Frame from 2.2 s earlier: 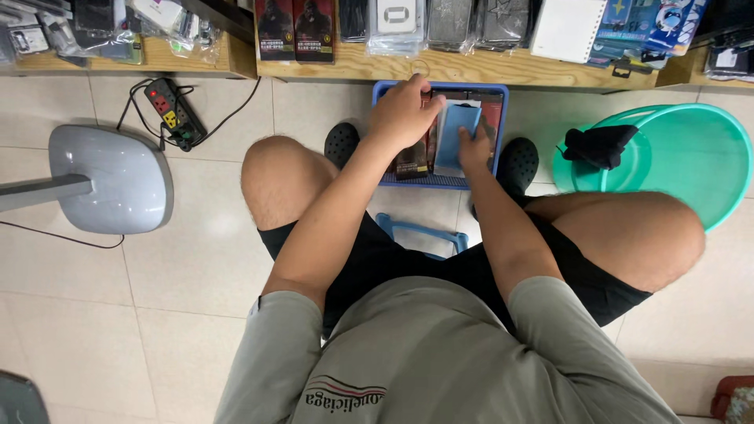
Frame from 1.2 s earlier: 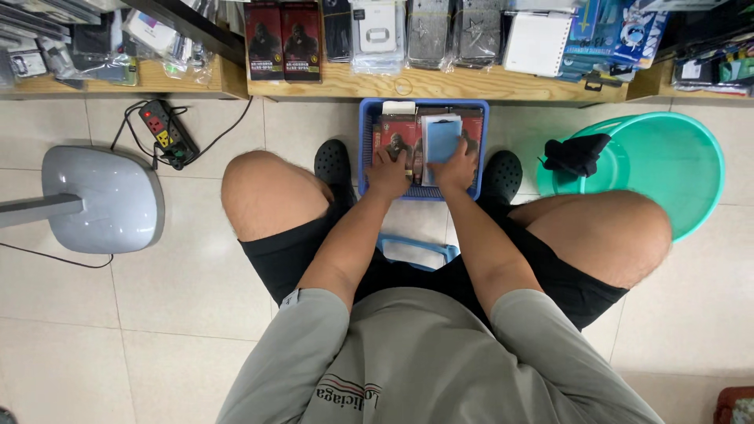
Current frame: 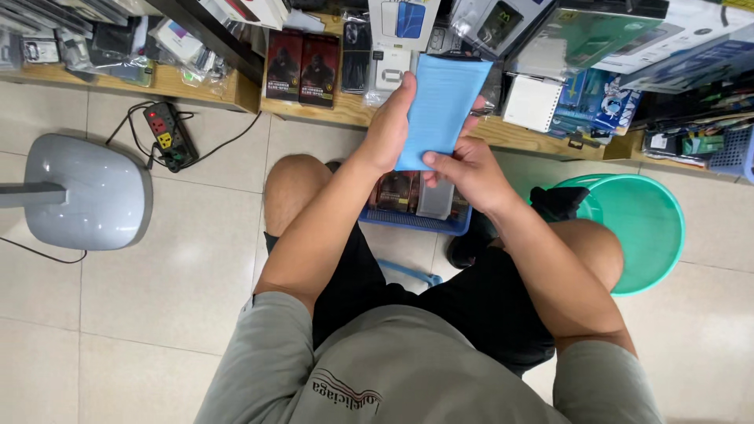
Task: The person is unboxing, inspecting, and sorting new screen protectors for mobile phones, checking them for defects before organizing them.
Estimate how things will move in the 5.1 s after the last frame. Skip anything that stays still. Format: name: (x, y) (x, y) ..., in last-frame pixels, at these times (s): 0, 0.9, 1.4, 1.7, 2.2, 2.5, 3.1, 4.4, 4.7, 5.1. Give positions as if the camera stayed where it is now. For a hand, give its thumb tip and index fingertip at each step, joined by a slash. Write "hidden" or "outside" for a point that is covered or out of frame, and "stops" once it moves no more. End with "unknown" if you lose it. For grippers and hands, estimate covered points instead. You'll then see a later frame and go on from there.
light blue protective sleeve: (439, 112) (427, 125) (475, 197) (479, 214) (469, 205) (459, 197) (451, 193) (461, 134) (466, 131) (428, 96)
black glass screen protector: hidden (432, 94) (489, 169) (547, 130) (494, 154) (468, 172) (444, 227) (464, 149) (469, 153) (434, 113)
left hand: (407, 76)/(468, 84) (392, 86)/(459, 95) (458, 142)/(513, 191) (469, 161)/(521, 205) (455, 144)/(511, 183) (442, 138)/(497, 160) (433, 140)/(462, 161) (435, 88)/(510, 80) (439, 89)/(512, 83) (394, 61)/(460, 44)
right hand: (427, 158)/(428, 166) (443, 188)/(441, 175) (548, 145)/(504, 102) (633, 96)/(586, 51) (562, 113)/(518, 80) (523, 130)/(481, 104) (488, 123)/(458, 112) (349, 266)/(337, 215) (361, 212)/(369, 182) (434, 144)/(435, 148)

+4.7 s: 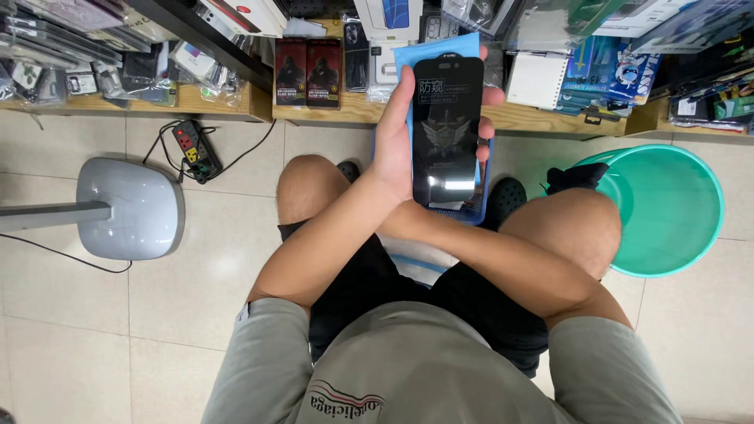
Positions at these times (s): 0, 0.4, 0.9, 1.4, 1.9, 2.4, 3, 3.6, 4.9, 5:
light blue protective sleeve: (441, 108) (405, 79) (413, 97) (427, 117) (418, 119) (392, 111) (409, 114) (407, 115) (388, 111) (389, 112)
black glass screen protector: (447, 130) (413, 96) (418, 103) (432, 117) (426, 117) (405, 106) (421, 113) (421, 113) (402, 101) (404, 102)
left hand: (407, 69)/(482, 56) (368, 49)/(432, 26) (379, 61)/(457, 83) (399, 81)/(463, 93) (399, 91)/(444, 87) (369, 78)/(423, 75) (389, 87)/(445, 91) (389, 85)/(442, 81) (363, 82)/(426, 80) (367, 83)/(427, 81)
right hand: (362, 203)/(368, 174) (425, 129)/(427, 133) (416, 175)/(446, 93) (461, 135)/(467, 57) (441, 152)/(441, 80) (414, 192)/(406, 134) (444, 160)/(453, 91) (406, 194)/(398, 131) (407, 207)/(395, 155) (406, 207)/(393, 156)

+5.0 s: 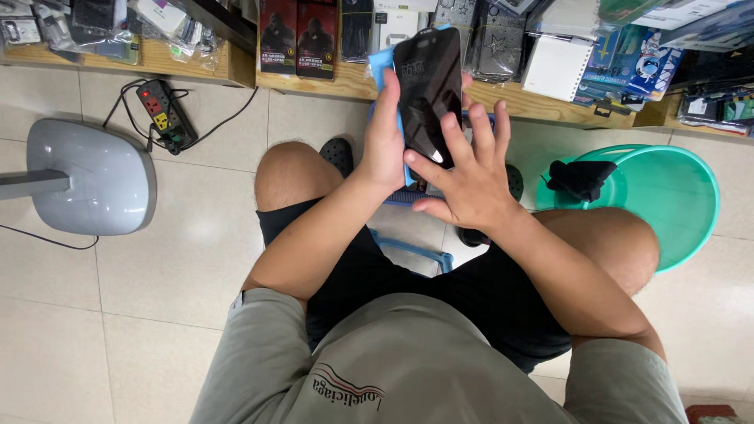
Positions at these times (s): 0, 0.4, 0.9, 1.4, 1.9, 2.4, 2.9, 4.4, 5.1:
light blue protective sleeve: (409, 111) (417, 114) (440, 130) (449, 139) (451, 139) (450, 136) (447, 130) (435, 117) (439, 119)
black glass screen protector: (428, 100) (434, 108) (453, 126) (461, 138) (462, 139) (458, 137) (454, 134) (441, 121) (443, 124)
left hand: (386, 74)/(458, 76) (398, 77)/(449, 64) (420, 97)/(467, 85) (437, 103)/(475, 84) (446, 108)/(477, 99) (434, 103)/(488, 111) (436, 95)/(480, 98) (398, 74)/(479, 108) (407, 71)/(478, 93)
right hand: (417, 216)/(408, 159) (454, 171)/(467, 94) (483, 157)/(504, 74) (472, 160)/(492, 82) (449, 176)/(461, 102) (485, 154)/(513, 70) (459, 176)/(470, 96) (424, 242)/(398, 192) (543, 133)/(518, 65)

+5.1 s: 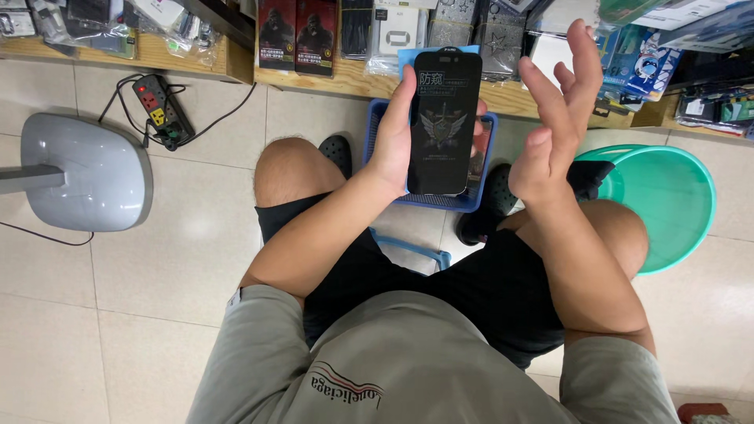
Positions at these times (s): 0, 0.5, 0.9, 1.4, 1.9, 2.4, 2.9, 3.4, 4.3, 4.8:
light blue protective sleeve: (438, 118) (439, 122) (428, 109) (410, 92) (429, 107) (414, 98) (431, 106) (427, 85) (403, 79) (438, 90)
black glass screen protector: (443, 122) (446, 127) (436, 118) (417, 100) (434, 115) (422, 106) (451, 108) (518, 85) (526, 76) (537, 92)
left hand: (407, 68)/(478, 92) (412, 72)/(481, 104) (395, 60)/(470, 91) (375, 49)/(443, 67) (394, 63)/(474, 86) (374, 61)/(448, 78) (421, 79)/(465, 70) (402, 78)/(413, 54) (383, 58)/(389, 39) (423, 69)/(426, 90)
right hand: (543, 132)/(518, 64) (489, 154)/(479, 81) (464, 178)/(448, 110) (435, 217)/(417, 155) (434, 204)/(424, 133) (418, 239)/(394, 183) (427, 169)/(478, 88) (514, 131)/(539, 58) (566, 85)/(495, 83) (572, 121)/(495, 87)

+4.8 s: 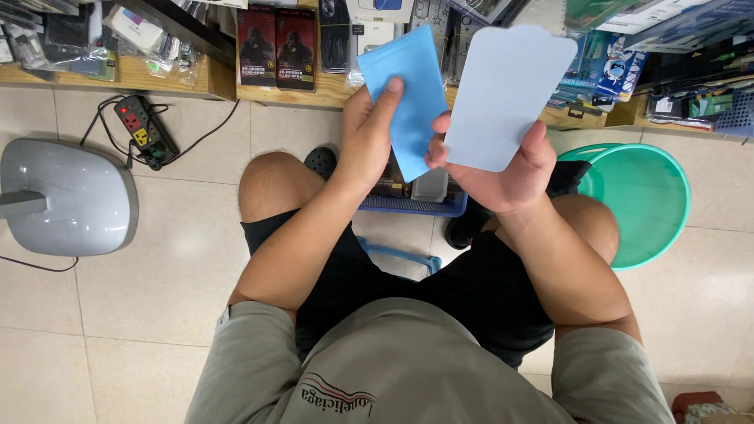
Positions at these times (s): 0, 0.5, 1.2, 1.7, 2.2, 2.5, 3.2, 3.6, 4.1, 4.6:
light blue protective sleeve: (412, 101) (414, 105) (413, 122) (402, 118) (406, 116) (395, 111) (388, 117) (402, 122) (409, 111) (398, 91)
black glass screen protector: (505, 100) (495, 113) (453, 96) (453, 105) (475, 90) (465, 83) (443, 83) (466, 82) (454, 83) (457, 82)
left hand: (397, 82)/(402, 101) (408, 88)/(405, 114) (412, 92)/(405, 118) (393, 83)/(400, 73) (390, 86)/(391, 78) (380, 91)/(383, 100) (376, 95)/(368, 118) (389, 85)/(392, 73) (404, 98)/(407, 82) (388, 83)/(383, 53)
right hand: (540, 126)/(466, 96) (530, 137)/(456, 112) (444, 119)/(503, 78) (445, 135)/(515, 75) (477, 132)/(576, 98) (482, 120)/(581, 84) (465, 115)/(533, 57) (489, 124)/(577, 84) (478, 106)/(533, 44) (522, 85)/(512, 71)

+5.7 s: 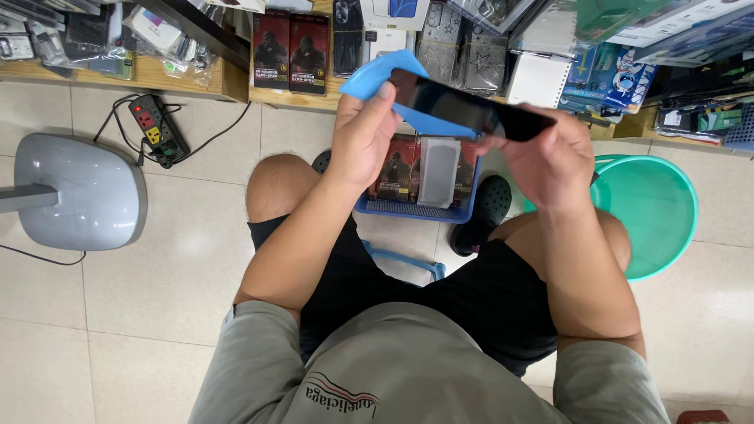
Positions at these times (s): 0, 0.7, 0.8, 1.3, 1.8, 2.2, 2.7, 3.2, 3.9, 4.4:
light blue protective sleeve: (404, 98) (430, 121) (434, 119) (437, 121) (432, 121) (430, 128) (441, 122) (427, 130) (396, 109) (420, 119)
black glass screen protector: (470, 108) (481, 118) (489, 118) (490, 120) (480, 123) (476, 124) (474, 111) (459, 111) (433, 102) (442, 100)
left hand: (390, 90)/(398, 62) (419, 110)/(438, 111) (420, 115)/(440, 114) (434, 119)/(439, 110) (432, 117)/(432, 121) (436, 120)/(427, 128) (447, 121)/(442, 127) (434, 124)/(425, 135) (425, 104)/(406, 64) (414, 107)/(423, 68)
right hand: (546, 140)/(525, 109) (507, 125)/(558, 72) (514, 124)/(563, 81) (507, 123)/(543, 92) (496, 124)/(512, 116) (485, 122)/(503, 116) (495, 138)/(545, 69) (436, 188)/(461, 124) (450, 141)/(495, 69) (431, 153)/(485, 73)

